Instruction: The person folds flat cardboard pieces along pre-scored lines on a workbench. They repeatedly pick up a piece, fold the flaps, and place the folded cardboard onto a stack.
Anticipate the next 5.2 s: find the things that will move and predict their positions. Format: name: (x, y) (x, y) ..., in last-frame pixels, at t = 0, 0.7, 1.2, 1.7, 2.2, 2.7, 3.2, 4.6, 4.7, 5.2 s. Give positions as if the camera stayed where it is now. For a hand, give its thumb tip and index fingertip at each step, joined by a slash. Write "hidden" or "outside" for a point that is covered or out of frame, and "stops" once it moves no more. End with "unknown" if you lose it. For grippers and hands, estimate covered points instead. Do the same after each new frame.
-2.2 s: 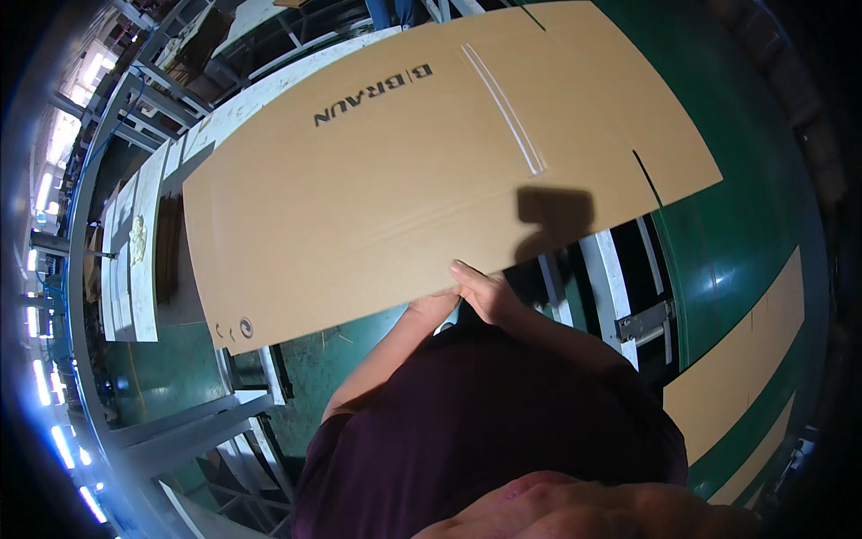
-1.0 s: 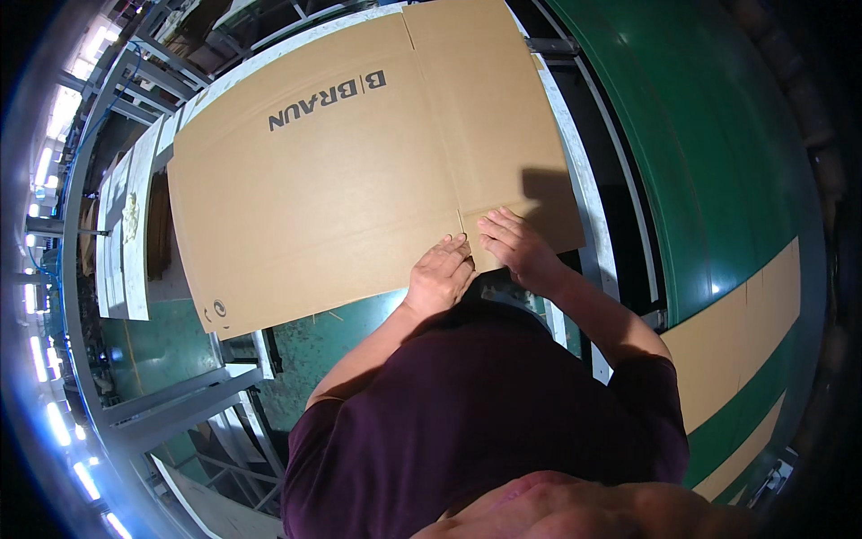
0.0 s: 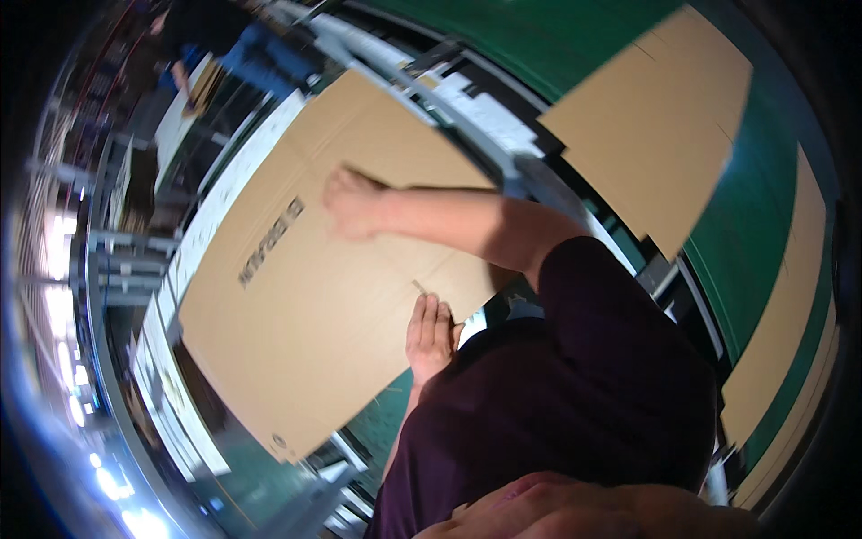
B|Braun cardboard box blank: (330, 256) (352, 225) (441, 198) (441, 198) (441, 198) (441, 198) (441, 198) hidden hidden hidden
B|Braun cardboard box blank: (784, 303) (784, 303) (791, 267) (767, 206) (650, 113) (549, 80) (478, 84) (329, 314) (323, 315) (326, 305)
left hand: (461, 326)/(445, 308) (408, 310)/(402, 313) (474, 290)/(459, 285) (475, 297)/(459, 287) (445, 326)/(429, 311) (460, 336)/(442, 318) (463, 326)/(448, 309) (459, 332)/(447, 322) (463, 331)/(451, 323) (460, 331)/(444, 310)
right hand: (336, 233)/(339, 205) (708, 333)/(717, 337) (696, 356)/(713, 351) (693, 250)/(698, 246) (705, 124)/(735, 134) (632, 96)/(630, 95) (553, 144)/(554, 130) (480, 295)/(468, 287) (469, 306)/(456, 302) (456, 195)/(451, 180)

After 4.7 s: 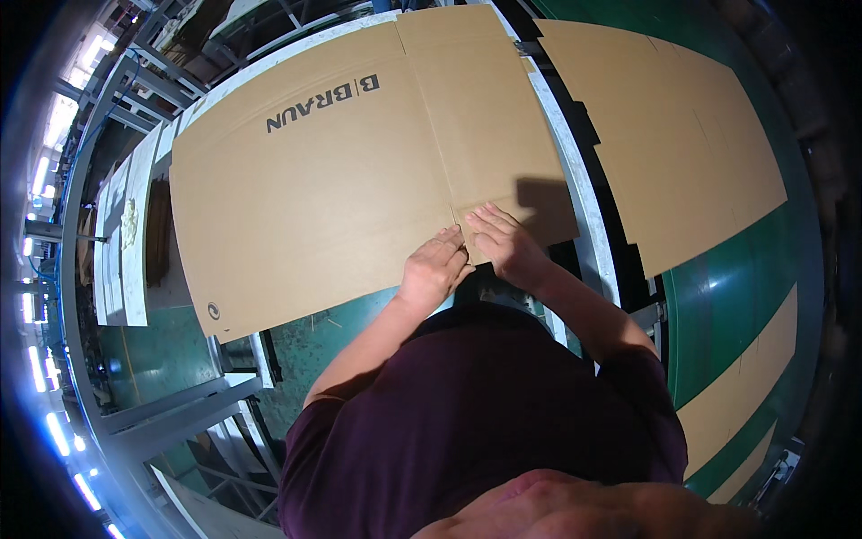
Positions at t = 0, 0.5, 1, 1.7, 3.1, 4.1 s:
B|Braun cardboard box blank: (370, 168) (367, 172) (359, 165) (398, 140) (434, 116) hidden
B|Braun cardboard box blank: (743, 384) (743, 384) (743, 384) (743, 384) (598, 87) (377, 186)
left hand: (469, 267)/(464, 252) (467, 265)/(465, 236) (486, 269)/(490, 248) (465, 263)/(469, 230) (460, 265)/(458, 235) (477, 258)/(470, 234)
right hand: (489, 244)/(479, 236) (527, 147)/(527, 135) (531, 55)/(533, 67) (653, 226)/(663, 219) (647, 138)/(644, 138) (443, 272)/(424, 261)

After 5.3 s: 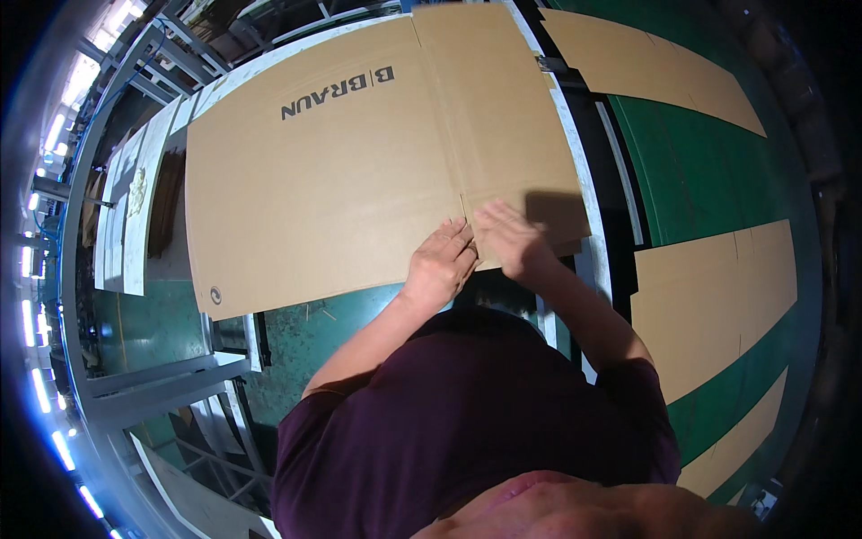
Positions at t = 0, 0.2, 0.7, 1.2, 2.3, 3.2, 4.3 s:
B|Braun cardboard box blank: (384, 162) (382, 160) (412, 161) (414, 156) (414, 156) hidden hidden
B|Braun cardboard box blank: (711, 303) (711, 303) (711, 303) (701, 286) (708, 265) (416, 161) (391, 159)
left hand: (477, 259)/(476, 246) (476, 262)/(474, 248) (468, 264)/(468, 232) (453, 254)/(455, 227) (462, 259)/(463, 229) (481, 251)/(473, 227) (467, 272)/(475, 266)
right hand: (499, 242)/(491, 227) (494, 244)/(485, 235) (606, 257)/(616, 246) (644, 368)/(638, 365) (676, 312)/(676, 312) (553, 230)/(543, 212) (663, 183)/(673, 172)

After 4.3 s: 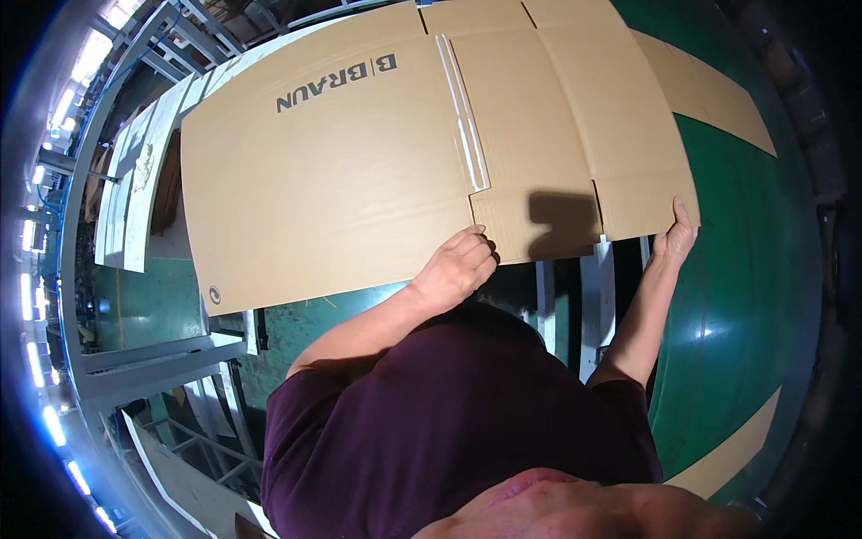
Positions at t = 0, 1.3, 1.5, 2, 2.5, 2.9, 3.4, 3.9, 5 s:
B|Braun cardboard box blank: (418, 148) (393, 166) (388, 166) (363, 166) (336, 158) (340, 156) (374, 139) (380, 133) (451, 110)
left hand: (482, 268)/(490, 262) (472, 255)/(467, 240) (467, 179)/(453, 136) (467, 269)/(479, 242) (478, 270)/(474, 262) (481, 269)/(475, 251) (484, 269)/(477, 238) (472, 257)/(475, 227) (463, 265)/(462, 228)
right hand: (678, 198)/(688, 188) (492, 244)/(483, 227) (495, 241)/(483, 224) (518, 248)/(514, 215) (512, 246)/(500, 219) (508, 240)/(494, 214) (480, 197)/(472, 151) (479, 98)/(494, 62) (471, 112)/(486, 74)

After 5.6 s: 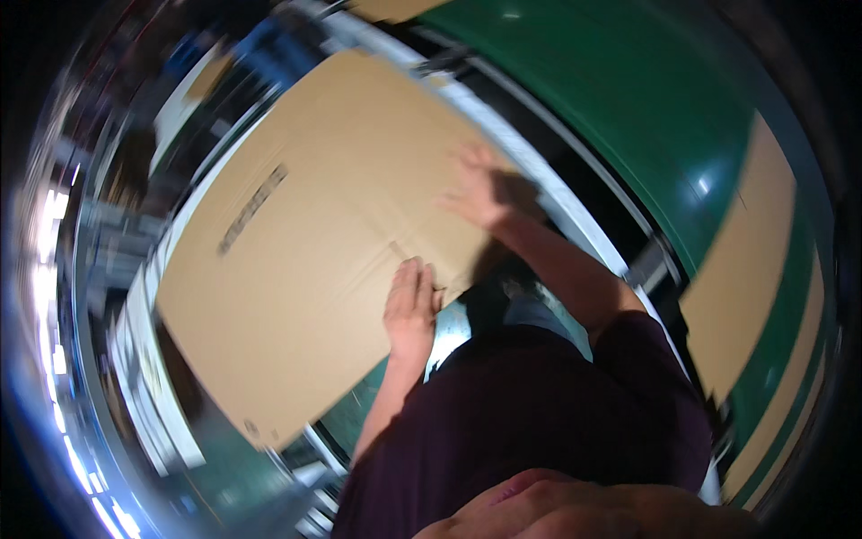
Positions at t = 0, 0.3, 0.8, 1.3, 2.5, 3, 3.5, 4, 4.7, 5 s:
B|Braun cardboard box blank: (330, 243) (388, 228) (349, 242) (349, 242) (349, 242) hidden hidden hidden hidden hidden
B|Braun cardboard box blank: (741, 256) (741, 256) (687, 172) (650, 53) (350, 196) (305, 279) (339, 239) (356, 212) (316, 252) (311, 255)
left hand: (429, 290)/(421, 267) (413, 276)/(405, 258) (409, 278)/(406, 257) (414, 283)/(407, 262) (422, 276)/(411, 259) (424, 277)/(409, 268) (451, 373)/(449, 350) (457, 281)/(448, 267) (459, 272)/(442, 249) (459, 274)/(449, 258)
right hand: (431, 201)/(442, 156) (549, 216)/(562, 189) (686, 295)/(694, 281) (770, 140)/(767, 135) (487, 185)/(469, 157) (343, 373)/(344, 387) (427, 332)/(418, 333) (591, 108)/(596, 102) (472, 250)/(450, 247) (443, 96)/(442, 83)

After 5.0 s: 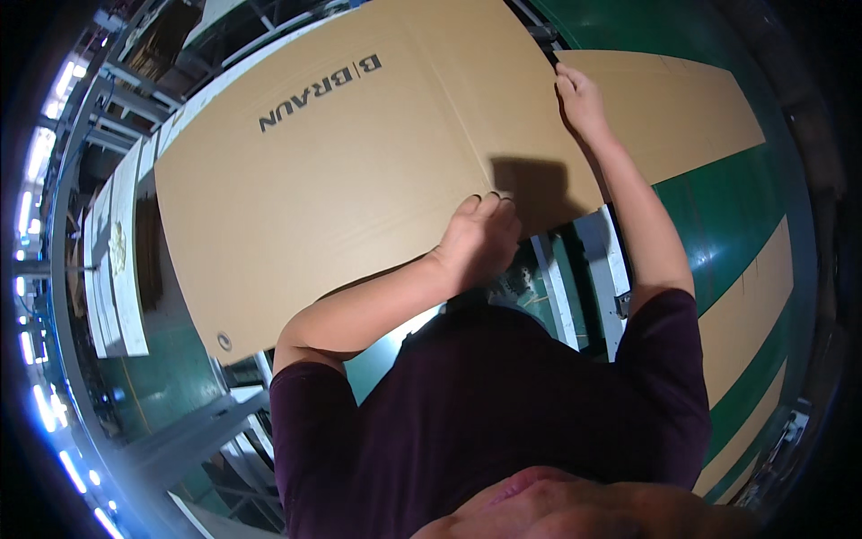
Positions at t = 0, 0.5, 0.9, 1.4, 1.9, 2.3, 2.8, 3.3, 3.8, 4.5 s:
B|Braun cardboard box blank: (370, 168) (358, 177) (348, 167) (374, 166) (367, 154) (356, 166) (362, 154) stops
B|Braun cardboard box blank: (667, 108) (667, 108) (667, 108) (667, 108) (663, 78) (620, 35) (671, 27) (702, 110) (620, 108) (618, 14)
left hand: (509, 249)/(508, 230) (523, 248)/(523, 240) (518, 243)/(520, 231) (497, 250)/(504, 220) (484, 250)/(491, 220) (485, 275)/(487, 246) (480, 253)/(477, 239) (481, 243)/(483, 221) (484, 253)/(486, 227) (496, 247)/(497, 219)
right hand: (558, 79)/(560, 67) (546, 39)/(552, 53) (522, 51)/(539, 58) (637, 184)/(642, 171) (626, 131)/(627, 125) (569, 71)/(571, 66) (713, 83)/(713, 76) unknown

